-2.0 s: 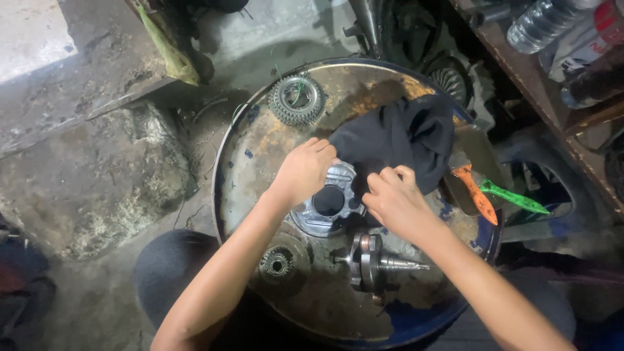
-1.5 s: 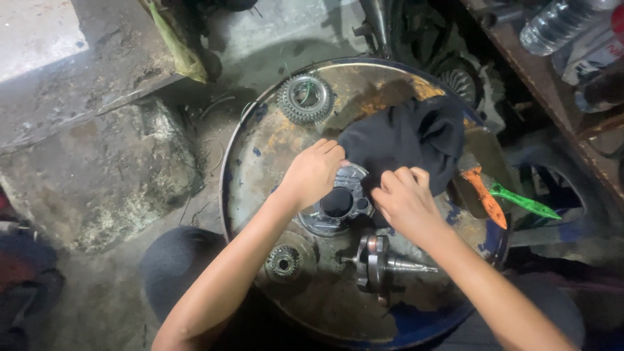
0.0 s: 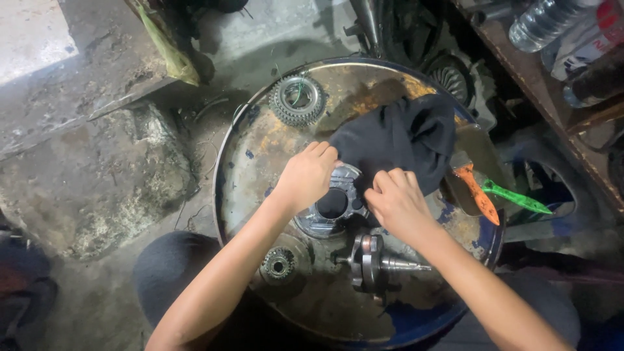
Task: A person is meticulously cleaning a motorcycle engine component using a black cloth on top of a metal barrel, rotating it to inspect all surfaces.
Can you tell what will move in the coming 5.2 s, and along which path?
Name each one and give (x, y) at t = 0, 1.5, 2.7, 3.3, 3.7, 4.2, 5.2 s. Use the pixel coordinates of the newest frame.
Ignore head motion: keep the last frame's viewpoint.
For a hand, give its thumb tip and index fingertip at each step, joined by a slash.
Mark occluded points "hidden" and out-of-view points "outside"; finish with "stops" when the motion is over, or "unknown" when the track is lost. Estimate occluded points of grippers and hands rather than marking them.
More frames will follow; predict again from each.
round silver metal engine plate: (331, 201) (332, 202) (337, 165) (338, 154) (344, 152) (344, 153) (339, 150)
black cloth: (397, 142) (396, 144) (402, 152) stops
left hand: (338, 164)/(330, 167) (340, 165)/(331, 167) (301, 128)/(304, 143) (289, 125)/(299, 137) (294, 128)/(306, 137) (297, 130)/(308, 144) (293, 127)/(299, 142)
right hand: (372, 198)/(376, 203) (369, 199)/(371, 199) (375, 187)/(381, 185) (364, 197)/(367, 196) (352, 216)/(358, 214) (362, 219)/(368, 212) (352, 226)/(349, 201)

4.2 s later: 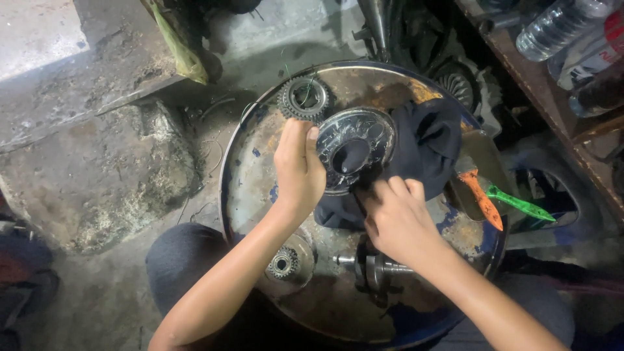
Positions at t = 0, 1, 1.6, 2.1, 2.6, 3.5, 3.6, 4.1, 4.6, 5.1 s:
left hand: (307, 129)/(317, 143) (304, 126)/(309, 141) (309, 129)/(313, 145) (313, 130)/(317, 146) (315, 128)/(317, 147) (327, 133)/(327, 151) (322, 131)/(322, 152) (326, 134)/(325, 152) (321, 130)/(320, 149) (313, 124)/(313, 148)
right hand: (367, 220)/(373, 213) (357, 226)/(355, 202) (361, 225)/(364, 210) (373, 220)/(372, 205) (370, 214)/(372, 195) (355, 223)/(352, 206) (358, 223)/(358, 202) (355, 223)/(349, 201) (358, 223)/(363, 211) (366, 216)/(368, 198)

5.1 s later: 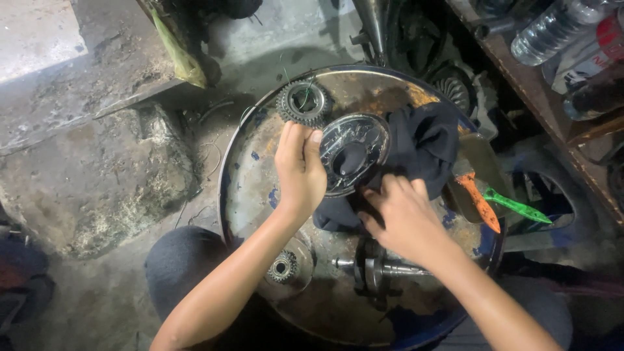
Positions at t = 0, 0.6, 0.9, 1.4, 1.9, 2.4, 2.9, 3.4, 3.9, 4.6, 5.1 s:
round silver metal engine plate: (350, 155) (351, 154) (350, 158) (349, 157) (347, 156) (337, 161) (335, 185) (348, 199) (340, 190) (348, 186) (357, 187)
black cloth: (408, 158) (408, 158) (407, 159) (407, 158) (406, 159) (401, 164) (406, 155) (404, 145) (402, 145) (403, 147) (406, 149)
left hand: (313, 128)/(313, 152) (310, 129)/(312, 152) (312, 131)/(312, 152) (307, 130)/(310, 148) (304, 129)/(308, 147) (298, 123)/(298, 139) (313, 144)/(314, 155) (343, 152)/(341, 162) (332, 142)/(329, 155) (331, 139)/(328, 154) (343, 147)/(338, 165)
right hand: (365, 220)/(367, 201) (361, 215)/(367, 198) (348, 230)/(357, 222) (361, 224)/(367, 208) (375, 209)/(375, 198) (431, 166)/(434, 162) (458, 143)/(462, 152) (386, 187)/(380, 179) (375, 195)/(374, 186) (367, 207)/(365, 173) (380, 187)/(376, 178)

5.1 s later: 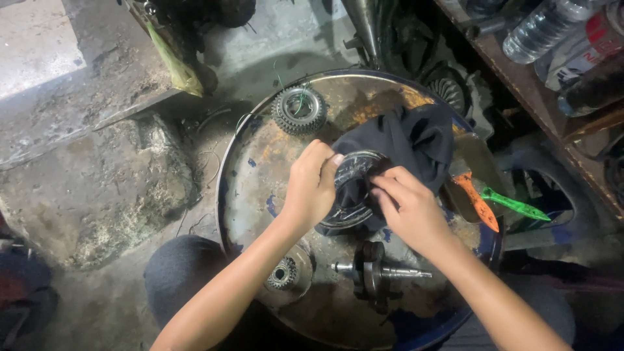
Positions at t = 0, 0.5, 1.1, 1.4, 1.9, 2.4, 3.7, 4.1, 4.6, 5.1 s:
left hand: (337, 152)/(333, 170) (342, 159)/(338, 175) (342, 163)/(339, 179) (349, 168)/(346, 184) (349, 167)/(345, 182) (344, 164)/(342, 180) (339, 162)/(335, 178) (339, 161)/(334, 178) (341, 162)/(335, 180) (347, 172)/(343, 190)
right hand: (376, 191)/(372, 182) (371, 184)/(376, 187) (373, 187)/(381, 190) (373, 190)/(380, 193) (371, 190)/(382, 193) (370, 192)/(375, 195) (374, 191)/(383, 192) (375, 190)/(379, 189) (379, 202)/(384, 197) (375, 202)/(382, 200)

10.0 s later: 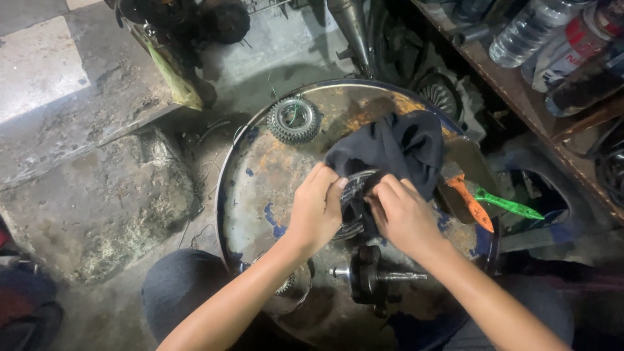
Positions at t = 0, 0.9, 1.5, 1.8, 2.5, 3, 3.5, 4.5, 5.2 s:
left hand: (340, 176)/(337, 191) (328, 164)/(324, 182) (334, 169)/(330, 184) (335, 170)/(332, 187) (334, 172)/(331, 188) (338, 172)/(336, 189) (338, 171)/(336, 188) (345, 177)/(343, 193) (347, 175)/(344, 191)
right hand: (372, 199)/(377, 201) (378, 247)/(388, 216) (382, 186)/(393, 181) (374, 201)/(365, 192) (369, 195)/(369, 198) (367, 192)/(374, 198) (371, 196)/(374, 196) (363, 202)/(373, 213) (357, 210)/(364, 219)

